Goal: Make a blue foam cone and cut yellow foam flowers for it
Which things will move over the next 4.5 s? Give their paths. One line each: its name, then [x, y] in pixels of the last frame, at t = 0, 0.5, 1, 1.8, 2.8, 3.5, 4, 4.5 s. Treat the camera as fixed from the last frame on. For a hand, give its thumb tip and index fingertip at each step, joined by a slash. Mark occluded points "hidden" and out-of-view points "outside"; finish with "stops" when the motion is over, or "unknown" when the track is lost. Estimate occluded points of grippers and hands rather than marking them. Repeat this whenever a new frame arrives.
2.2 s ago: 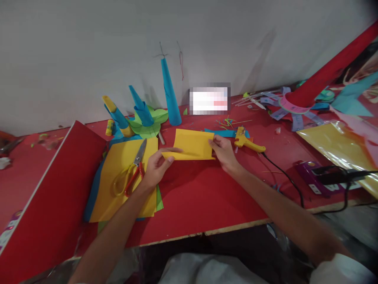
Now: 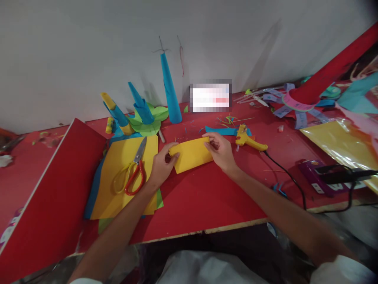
right hand: [203, 141]/[202, 138] [203, 142]/[201, 141] [202, 142]/[201, 142] [202, 143]/[201, 141] [203, 141]/[203, 142] [203, 142]/[202, 139] [203, 142]/[202, 139] [201, 145]/[201, 147]

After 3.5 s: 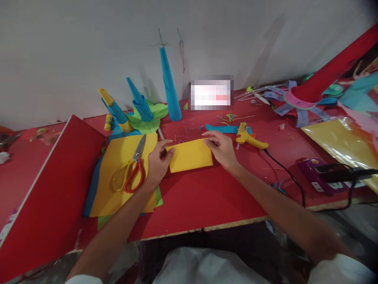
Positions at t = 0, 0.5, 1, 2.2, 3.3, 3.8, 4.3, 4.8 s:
folded yellow foam piece: [190, 155] [190, 155] [188, 156] [194, 178] [195, 139] [185, 153] [188, 153] [188, 154]
left hand: [173, 149]/[172, 143] [174, 148]/[174, 147] [173, 148]/[173, 146] [184, 160]/[184, 162] [179, 148]/[175, 151] [186, 153]/[180, 146] [177, 148]/[175, 150] [170, 144]/[172, 149]
right hand: [203, 140]/[202, 137] [203, 140]/[202, 137] [200, 142]/[200, 145] [195, 167]/[205, 169] [203, 137]/[215, 148] [192, 149]/[205, 156] stops

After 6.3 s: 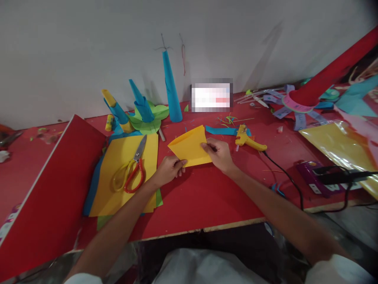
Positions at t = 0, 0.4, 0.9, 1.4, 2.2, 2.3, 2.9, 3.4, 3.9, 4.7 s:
folded yellow foam piece: [192, 147] [187, 143] [194, 153] [192, 156] [199, 167] [199, 167] [187, 140] [181, 139] [182, 138] [196, 145]
left hand: [190, 161]/[183, 171] [187, 157]/[182, 167] [185, 154]/[180, 164] [180, 150]/[178, 154] [181, 152]/[182, 152] [179, 150]/[179, 151] [177, 148]/[175, 153] [183, 153]/[179, 163] [187, 162]/[179, 171] [169, 151]/[177, 145]
right hand: [200, 143]/[204, 151] [194, 148]/[198, 154] [194, 148]/[200, 154] [192, 150]/[206, 157] [193, 150]/[201, 157] [193, 151]/[201, 157] [202, 142]/[205, 148] [195, 148]/[200, 154] [196, 147]/[201, 153] [214, 136]/[199, 126]

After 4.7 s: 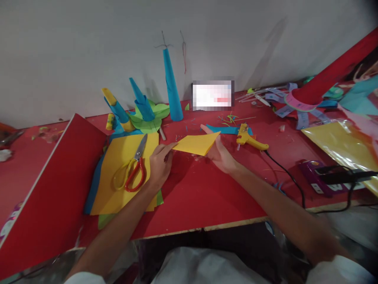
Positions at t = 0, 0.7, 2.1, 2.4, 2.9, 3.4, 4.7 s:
left hand: [170, 150]/[177, 144] [169, 146]/[167, 139] [173, 146]/[169, 144] [173, 146]/[168, 142] [174, 147]/[169, 143] [173, 146]/[170, 143] [173, 145]/[168, 148]
right hand: [215, 135]/[200, 125] [206, 143]/[203, 127] stops

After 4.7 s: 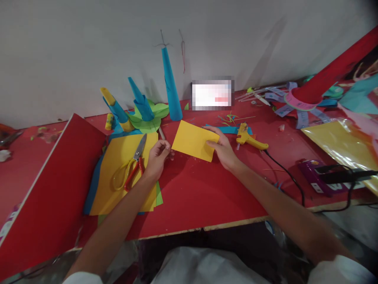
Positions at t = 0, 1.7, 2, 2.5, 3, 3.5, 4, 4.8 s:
folded yellow foam piece: [195, 141] hidden [145, 148] [161, 141] [166, 146] [171, 119] [190, 87] hidden
scissors with red and yellow handles: [135, 162] [135, 162] [135, 162] [140, 164] [145, 168] [165, 153] [211, 131] [232, 129]
stack of yellow, blue and green foam sheets: [124, 174] [124, 174] [124, 174] [124, 174] [124, 174] [149, 175] [153, 170] [153, 170]
right hand: [206, 143]/[203, 127] [204, 140]/[201, 144] [199, 148]/[196, 152] [197, 151]/[192, 153] [198, 150]/[194, 152] [196, 152]/[192, 154] [188, 166]/[185, 159] [194, 152]/[202, 153]

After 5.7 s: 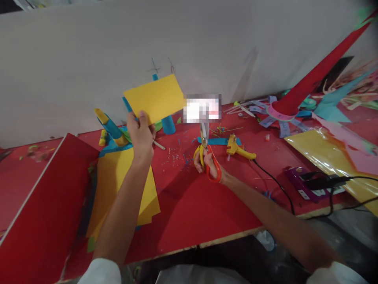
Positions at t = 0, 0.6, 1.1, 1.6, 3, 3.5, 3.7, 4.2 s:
folded yellow foam piece: [155, 99] [171, 96] [184, 109] [185, 110] [188, 109] [190, 111] [190, 113] [191, 118]
left hand: [147, 110]/[144, 117] [178, 123]/[166, 121] [190, 134]/[183, 136] [188, 135]/[184, 137] [189, 136]/[186, 140] [186, 135]/[181, 137] [185, 135]/[180, 137] [178, 134]/[175, 137]
right hand: [208, 155]/[199, 162] [200, 161]/[193, 164] stops

